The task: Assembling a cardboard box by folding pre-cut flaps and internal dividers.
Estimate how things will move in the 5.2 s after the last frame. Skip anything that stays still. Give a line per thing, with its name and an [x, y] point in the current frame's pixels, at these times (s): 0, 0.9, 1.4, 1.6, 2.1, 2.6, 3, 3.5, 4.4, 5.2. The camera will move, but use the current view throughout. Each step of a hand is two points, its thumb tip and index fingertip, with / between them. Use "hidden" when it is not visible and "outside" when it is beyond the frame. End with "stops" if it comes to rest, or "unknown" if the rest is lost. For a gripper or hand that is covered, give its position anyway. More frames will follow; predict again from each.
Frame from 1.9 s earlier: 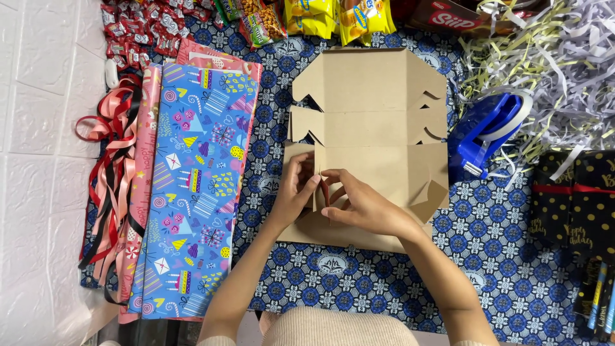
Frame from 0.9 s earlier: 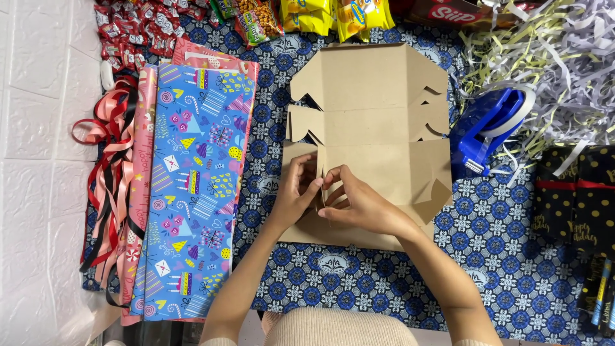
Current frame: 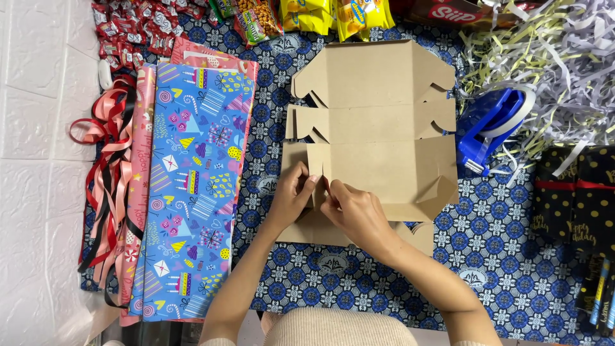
left hand: [315, 174]/[311, 179] [322, 179]/[315, 186] [320, 177]/[316, 190] [322, 178]/[318, 189] [329, 189]/[323, 188] [333, 191]/[322, 176] [333, 191]/[324, 176] [334, 192]/[323, 174] [311, 182]/[311, 173] [381, 206]/[384, 200]
right hand: [329, 200]/[338, 208] [331, 192]/[339, 202] [330, 193]/[338, 203] [329, 193]/[336, 201] [332, 194]/[334, 196] [347, 185]/[344, 185] [340, 189]/[337, 189] [332, 183]/[338, 192] [430, 193]/[433, 198] [414, 204]/[423, 205]

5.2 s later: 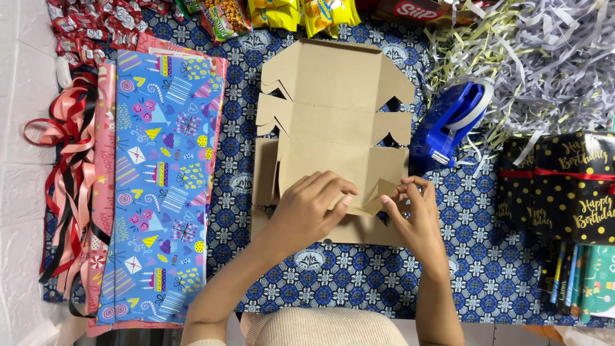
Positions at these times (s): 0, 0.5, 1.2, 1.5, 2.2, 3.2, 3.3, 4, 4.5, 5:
brown cardboard box with red printed outside: [332, 133] [333, 133] [328, 135] [324, 142] [322, 144] stops
left hand: [349, 200]/[352, 193] [386, 168]/[405, 162] [386, 169]/[386, 170] [386, 166]/[387, 167] [388, 170]/[391, 171] [387, 170]/[393, 172] [387, 170]/[392, 172] [384, 168]/[390, 177] [385, 170]/[390, 176] [388, 167]/[394, 172]
right hand: [384, 197]/[394, 198] [385, 198]/[389, 201] [402, 195]/[401, 198] [415, 199]/[413, 200] [407, 195]/[407, 196] [394, 185]/[396, 192] [393, 185]/[396, 191] [389, 186]/[393, 192] [390, 185]/[393, 190] [391, 187]/[396, 187]

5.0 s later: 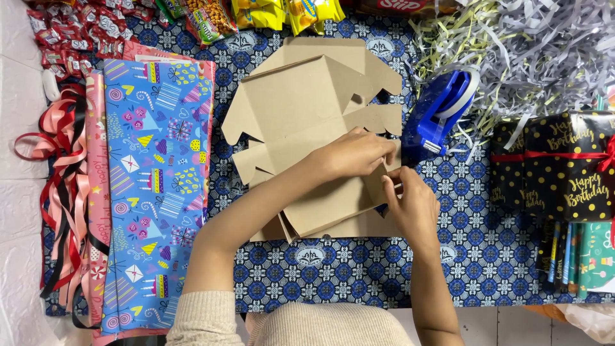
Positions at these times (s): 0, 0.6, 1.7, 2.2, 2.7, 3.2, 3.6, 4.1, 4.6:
brown cardboard box with red printed outside: [310, 141] [330, 133] [322, 134] [321, 134] [324, 134] [326, 134] [325, 135] [328, 134] [328, 140]
left hand: [381, 160]/[388, 164] [295, 171]/[278, 134] [249, 131]/[242, 114] [261, 132]/[254, 114] [298, 141]/[290, 127] [284, 133]/[291, 136] [289, 133]/[285, 118] [284, 126]/[281, 117] [282, 130]/[282, 135]
right hand: [385, 179]/[390, 179] [379, 186]/[387, 185] [399, 144]/[400, 128] [399, 142]/[405, 119] [359, 142]/[361, 126] [365, 124]/[366, 114] [359, 130]/[361, 115] [373, 123]/[378, 111] [370, 130]/[367, 131]

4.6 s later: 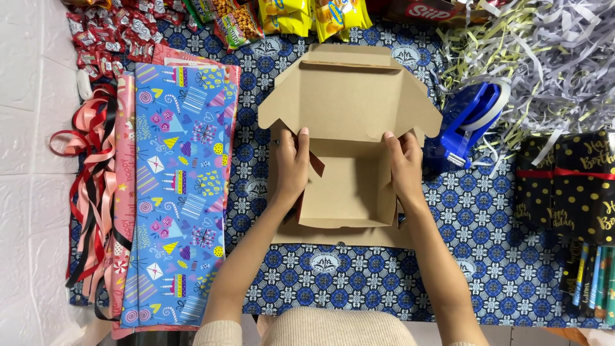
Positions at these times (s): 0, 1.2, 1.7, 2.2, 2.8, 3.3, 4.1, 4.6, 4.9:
brown cardboard box with red printed outside: [348, 146] [344, 157] [343, 160] [342, 163] [342, 164] [344, 162] stops
left hand: [303, 135]/[303, 139] [315, 152]/[319, 122] [314, 151]/[330, 129] [334, 158]/[344, 145] [336, 159]/[338, 143] [317, 153]/[326, 135] [299, 156]/[325, 135] [305, 149]/[313, 126] [288, 173]/[285, 148]
right hand: [391, 138]/[388, 139] [377, 151]/[373, 125] [376, 157]/[370, 130] [350, 160]/[344, 141] [347, 160]/[337, 145] [375, 155]/[362, 138] [396, 164]/[368, 135] [386, 155]/[379, 130] [346, 167]/[334, 161]

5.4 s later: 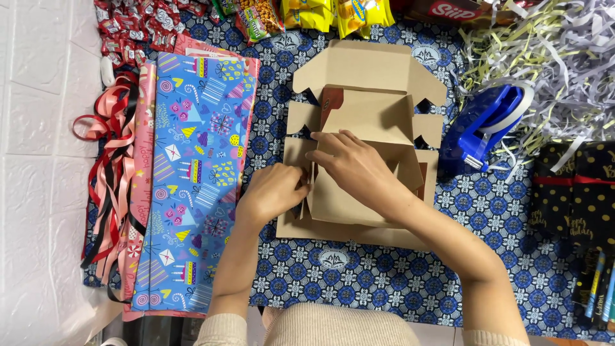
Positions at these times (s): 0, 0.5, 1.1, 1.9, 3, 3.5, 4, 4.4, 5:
brown cardboard box with red printed outside: [364, 155] [364, 155] [364, 155] [365, 158] [367, 160] [372, 157] [356, 140] stops
left hand: [307, 186]/[295, 191] [303, 186]/[296, 193] [309, 185]/[299, 193] [307, 189]/[299, 190] [313, 187]/[307, 180] [310, 174]/[308, 156] [308, 169]/[301, 156] stops
right hand: [326, 159]/[318, 157] [321, 161]/[328, 162] [323, 166]/[329, 169] [320, 175]/[326, 178] [389, 172]/[391, 169] [424, 183]/[443, 174] [413, 154]/[423, 152] [415, 161]/[420, 141] [415, 162]/[406, 144]

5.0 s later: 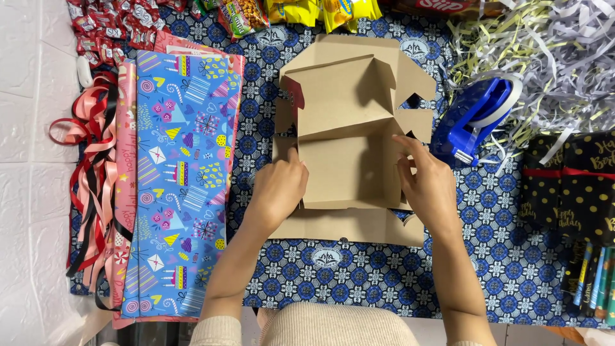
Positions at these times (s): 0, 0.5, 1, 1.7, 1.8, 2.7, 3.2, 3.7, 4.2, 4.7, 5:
right hand: [405, 159]/[396, 140] [394, 151]/[401, 150] [399, 139]/[403, 138] [405, 132]/[406, 138] [408, 132]/[409, 138] [399, 164]/[402, 139] [408, 164]/[386, 143] [401, 147]/[407, 136] [414, 144]/[402, 133] [407, 150]/[401, 127] [405, 149]/[403, 112]

